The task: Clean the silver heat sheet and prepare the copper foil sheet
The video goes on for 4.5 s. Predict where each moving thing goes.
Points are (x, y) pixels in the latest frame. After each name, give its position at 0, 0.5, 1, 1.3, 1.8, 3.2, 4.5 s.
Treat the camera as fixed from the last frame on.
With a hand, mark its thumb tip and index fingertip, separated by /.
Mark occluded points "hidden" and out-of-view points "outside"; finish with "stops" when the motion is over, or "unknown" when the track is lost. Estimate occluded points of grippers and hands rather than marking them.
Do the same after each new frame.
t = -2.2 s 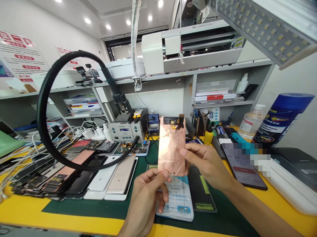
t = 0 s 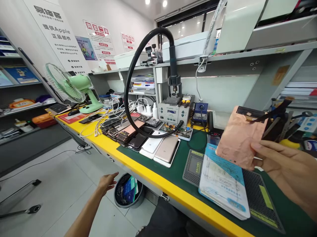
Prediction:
copper foil sheet with silver back: (243, 137) (241, 138) (241, 139) (239, 140) (237, 140) (250, 142) (243, 148)
left hand: (118, 172)/(117, 173) (116, 178)/(114, 178) (111, 184)/(110, 183) (115, 186)/(113, 185) (122, 186)/(120, 187) (231, 144)/(253, 146) (232, 146)/(245, 142)
right hand: (252, 147)/(247, 144) (253, 148)/(249, 143) (252, 150)/(247, 144) (252, 150)/(245, 147) (251, 150)/(244, 151) (264, 142)/(250, 156) (269, 155)/(271, 146)

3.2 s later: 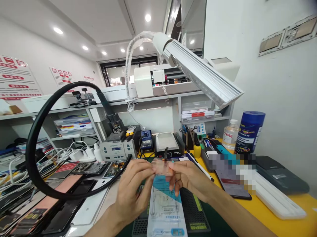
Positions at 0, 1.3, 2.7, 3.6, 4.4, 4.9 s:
copper foil sheet with silver back: (161, 167) (158, 174) (162, 181) (161, 177) (149, 162) (148, 162)
left hand: (151, 175)/(159, 173) (153, 175)/(157, 170) (156, 188)/(162, 182) (153, 184)/(162, 176) (147, 177)/(158, 174) (147, 177)/(157, 174)
right hand: (169, 163)/(168, 177) (174, 172)/(169, 166) (171, 180)/(163, 187) (175, 182)/(165, 188) (161, 182)/(160, 189) (161, 181)/(159, 189)

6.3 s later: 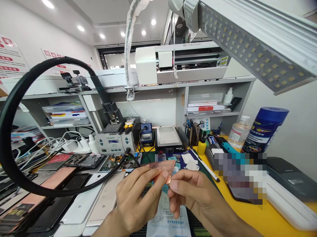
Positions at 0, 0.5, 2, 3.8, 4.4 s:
copper foil sheet with silver back: (158, 170) (157, 169) (153, 203) (169, 205) (172, 208)
left hand: (156, 180)/(166, 175) (158, 182)/(165, 175) (153, 174)/(159, 173) (167, 187)/(173, 186) (168, 184)/(173, 187)
right hand: (170, 183)/(170, 188) (169, 182)/(169, 187) (178, 182)/(175, 171) (184, 185)/(174, 180) (183, 183)/(171, 179)

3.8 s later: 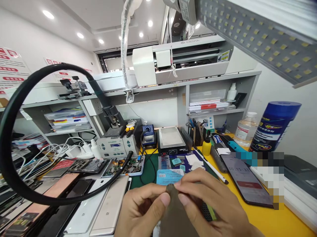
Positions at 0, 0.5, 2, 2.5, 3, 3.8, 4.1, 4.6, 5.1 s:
copper foil sheet with silver back: (174, 216) (178, 219) (163, 185) (168, 185) (168, 185) (152, 173) (152, 173) (151, 173) (150, 171)
left hand: (172, 196)/(178, 194) (172, 192)/(178, 195) (152, 204)/(165, 199) (155, 203)/(170, 196) (153, 205)/(170, 197) (154, 202)/(164, 196) (154, 201)/(163, 194) (156, 203)/(163, 193) (153, 201)/(163, 193)
right hand: (190, 193)/(178, 188) (189, 191)/(175, 186) (175, 218)/(168, 219) (170, 211)/(167, 221) (169, 214)/(165, 218) (171, 211)/(168, 221) (171, 212)/(168, 222) (170, 208)/(166, 218) (171, 208)/(170, 218)

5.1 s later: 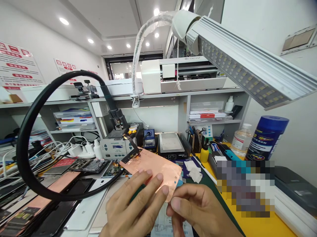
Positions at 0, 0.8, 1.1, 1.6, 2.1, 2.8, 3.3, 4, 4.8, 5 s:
copper foil sheet with silver back: (153, 170) (152, 169) (153, 170) (155, 171) (155, 171) (159, 173) (164, 177) (157, 174) (155, 173) (155, 173)
left hand: (155, 196)/(165, 190) (156, 197)/(165, 189) (157, 197)/(166, 188) (157, 195)/(164, 187) (156, 195)/(165, 187) (157, 195)/(167, 191) (159, 192)/(170, 188) (159, 193)/(168, 186) (158, 190)/(167, 182) (159, 190)/(168, 182)
right hand: (172, 201)/(170, 211) (172, 197)/(171, 209) (173, 198)/(173, 211) (174, 197)/(171, 208) (174, 197)/(172, 207) (175, 198)/(175, 206) (174, 195)/(174, 208) (173, 192)/(173, 200) (173, 190)/(171, 199) (171, 191)/(171, 199)

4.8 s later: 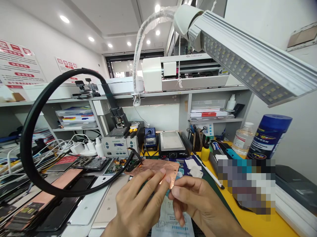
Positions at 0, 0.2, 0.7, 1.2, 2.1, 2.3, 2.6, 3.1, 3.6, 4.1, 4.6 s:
copper foil sheet with silver back: (156, 170) (156, 170) (156, 171) (156, 171) (157, 171) (157, 171) (156, 171) (166, 177) (164, 191) (163, 195) (147, 215)
left hand: (159, 187)/(168, 179) (159, 187)/(169, 179) (160, 187)/(169, 178) (159, 187)/(168, 178) (160, 187)/(169, 178) (159, 186)/(169, 177) (162, 185)/(169, 176) (163, 185)/(173, 177) (167, 192)/(176, 178) (157, 197)/(163, 217) (147, 203)/(147, 219)
right hand: (174, 188)/(172, 196) (172, 188)/(172, 196) (172, 188)/(171, 192) (172, 187)/(170, 194) (171, 183)/(169, 189) (172, 183)/(168, 189) (171, 181)/(166, 186) (171, 180)/(170, 187) (173, 185)/(175, 194) (165, 203)/(166, 208) (155, 209)/(152, 214)

